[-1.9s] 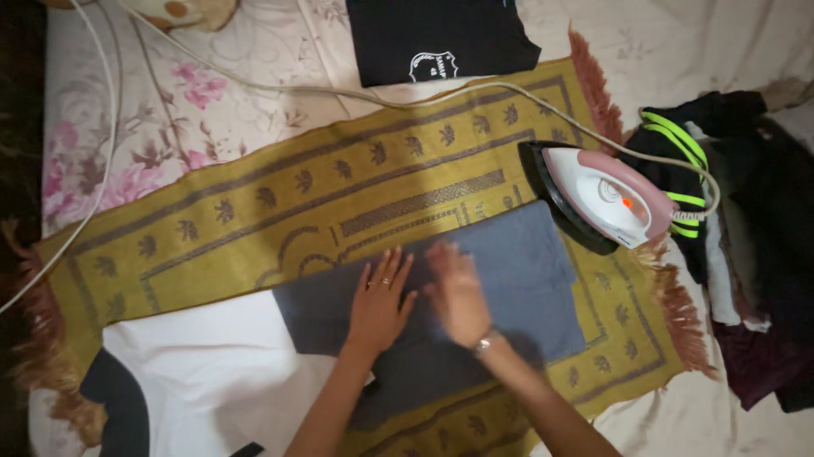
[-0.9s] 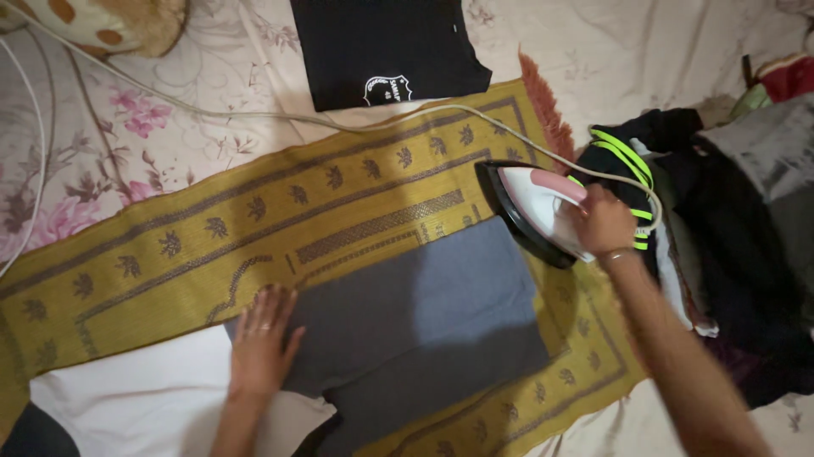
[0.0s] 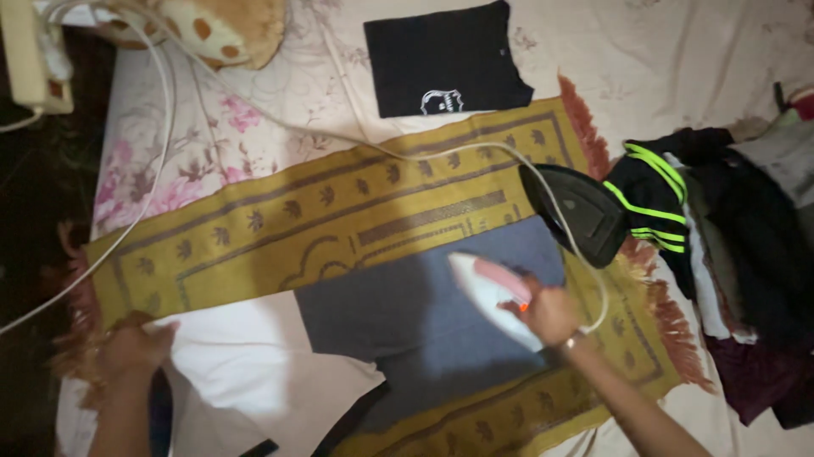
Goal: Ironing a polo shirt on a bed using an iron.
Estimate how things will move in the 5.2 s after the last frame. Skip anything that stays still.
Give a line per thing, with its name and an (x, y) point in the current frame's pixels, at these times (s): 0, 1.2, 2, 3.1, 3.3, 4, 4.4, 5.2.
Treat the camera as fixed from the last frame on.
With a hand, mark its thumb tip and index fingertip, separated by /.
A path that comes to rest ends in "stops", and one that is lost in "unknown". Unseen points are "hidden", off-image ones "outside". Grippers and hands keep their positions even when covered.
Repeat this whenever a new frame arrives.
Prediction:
pink and white iron: (500, 298) (298, 351) (199, 344) (148, 366) (136, 346) (372, 333) (376, 316) (283, 353)
white and blue polo shirt: (343, 343) (352, 369) (336, 360) (297, 376) (297, 376) (292, 378) (308, 364) (296, 373)
left hand: (173, 326)/(145, 320) (132, 334)/(130, 339) (114, 329)/(114, 332) outside/(219, 439) outside/(232, 448) outside/(271, 447) (222, 371)/(227, 373) (197, 434)/(188, 429)
right hand: (503, 302)/(529, 279) (309, 360)/(307, 334) (211, 362)/(211, 339) (151, 380)/(157, 352) (138, 367)/(145, 340) (374, 340)/(383, 310) (374, 326)/(394, 307) (294, 365)/(302, 334)

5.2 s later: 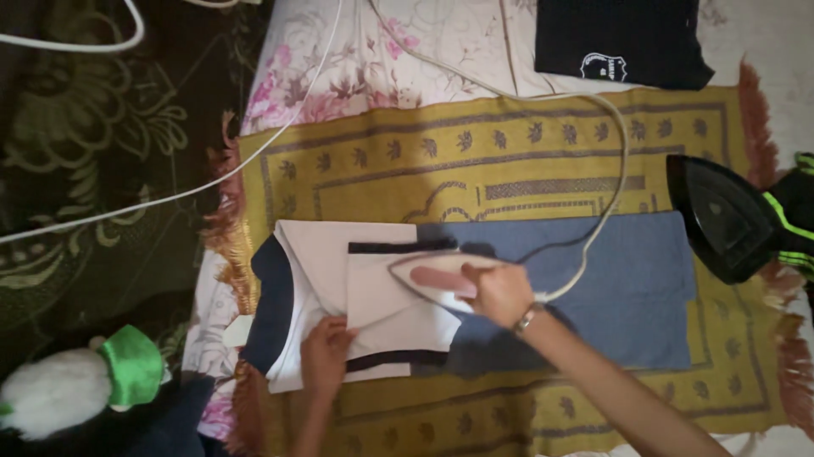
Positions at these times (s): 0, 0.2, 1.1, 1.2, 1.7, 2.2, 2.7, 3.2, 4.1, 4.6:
pink and white iron: (448, 281) (436, 273) (385, 288) (384, 281) (360, 287) (349, 301) (346, 259) (362, 247) (715, 259) (711, 264)
left hand: (354, 328)/(346, 322) (355, 329)/(338, 313) (338, 323)/(319, 321) (334, 325)/(316, 324) (320, 334)/(312, 348) (321, 356)/(308, 352) (345, 336)/(341, 309) (353, 334)/(348, 309) (374, 336)/(374, 315) unknown
right hand: (459, 294)/(471, 268) (447, 292)/(458, 270) (393, 310)/(403, 287) (393, 306)/(406, 284) (373, 308)/(377, 293) (370, 307)/(366, 297) (351, 277)/(362, 256) (367, 267)/(375, 243) (695, 263)/(736, 259) (682, 270)/(718, 271)

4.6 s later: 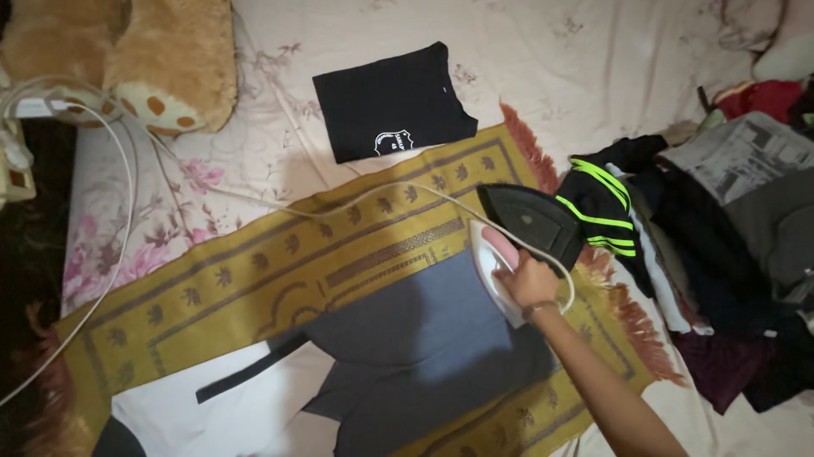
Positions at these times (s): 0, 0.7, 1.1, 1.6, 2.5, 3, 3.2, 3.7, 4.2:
pink and white iron: (500, 268) (499, 288) (569, 227) (555, 227) (531, 237) stops
white and blue polo shirt: (337, 374) (337, 374) (337, 374) (337, 374) (337, 374) (335, 394) (335, 403) (417, 382) (342, 408)
right hand: (495, 277)/(519, 266) (499, 295)/(520, 278) (576, 239)/(596, 225) (559, 236)/(576, 222) unknown

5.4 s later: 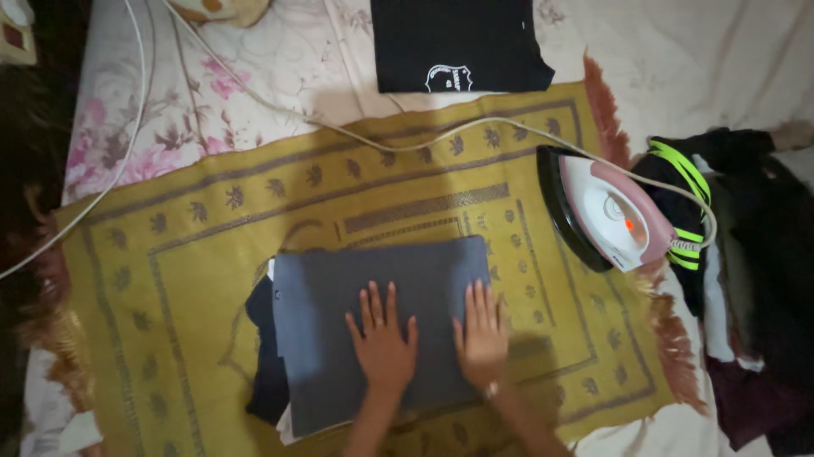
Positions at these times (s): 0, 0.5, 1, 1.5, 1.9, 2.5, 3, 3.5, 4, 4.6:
pink and white iron: (614, 213) (614, 213) (614, 213) (624, 211) (520, 209) (515, 196) (505, 198) (476, 200) (491, 199) (469, 228)
white and blue polo shirt: (375, 333) (387, 328) (427, 279) (426, 269) stops
left hand: (414, 318)/(390, 284) (445, 250)/(433, 225) (449, 200)/(435, 188) (447, 293)/(429, 260) (451, 312)/(437, 281) (372, 277)/(350, 251) (363, 275)/(337, 249) (351, 276)/(315, 246) (335, 272)/(309, 246) (329, 276)/(310, 249)
right hand: (455, 318)/(471, 286) (495, 367)/(512, 344) (568, 284)/(569, 259) (633, 217)/(649, 210) (518, 215)/(541, 195) (508, 204)/(528, 199) (495, 205)/(526, 201) (466, 211)/(497, 216) (476, 206)/(511, 211) (457, 236)/(490, 237)

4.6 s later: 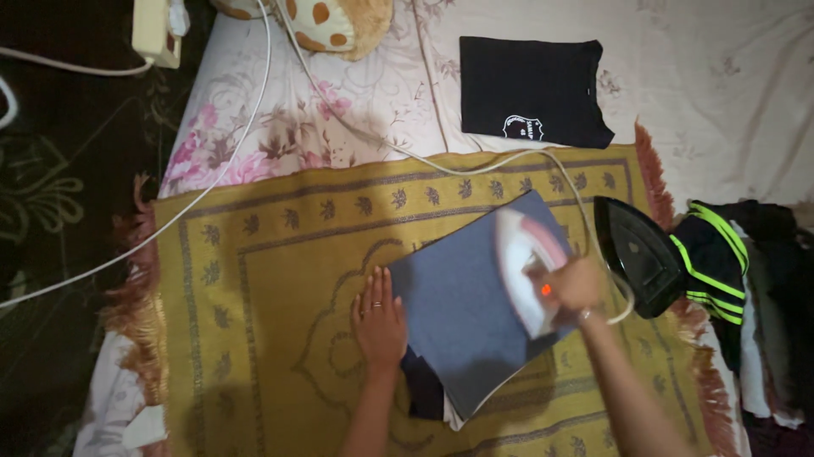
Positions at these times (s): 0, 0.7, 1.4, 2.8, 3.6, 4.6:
pink and white iron: (534, 269) (443, 321) (512, 323) (543, 293) (581, 283) (612, 279)
white and blue polo shirt: (477, 305) (477, 305) (477, 305) (477, 305) (477, 305) (526, 313)
left hand: (399, 299)/(384, 271) (384, 365)/(366, 337) (425, 366)/(392, 336) (483, 372)/(469, 337) (479, 370)/(463, 334) (575, 269)/(564, 238)
right hand: (523, 276)/(551, 280) (442, 331)/(463, 305) (505, 340)/(528, 330) (563, 302)/(573, 280) (587, 282)/(609, 281) (591, 302)/(602, 258)

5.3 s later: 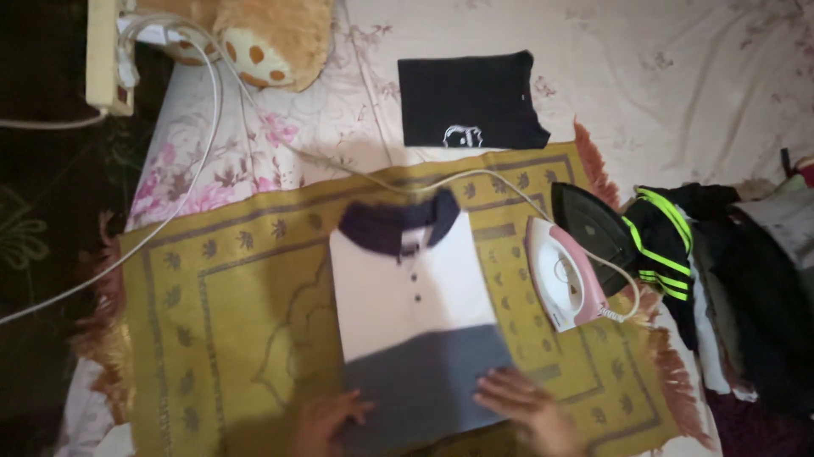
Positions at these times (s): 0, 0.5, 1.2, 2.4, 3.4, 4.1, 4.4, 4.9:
pink and white iron: (563, 272) (556, 270) (468, 296) (470, 306) (475, 348) (375, 331) (362, 279) (368, 299)
left hand: (352, 425)/(363, 408) (389, 353)/(390, 341) (434, 243)/(425, 242) (423, 233)/(416, 235) (406, 257)/(414, 246) (325, 291)/(313, 287) (368, 426)/(360, 421) outside
right hand: (520, 410)/(482, 396) (565, 265)/(592, 248) (464, 299)/(484, 283) (466, 304)/(482, 287) (471, 342)/(488, 320) (360, 338)/(378, 316) (349, 294)/(369, 267) (354, 308)/(373, 290)

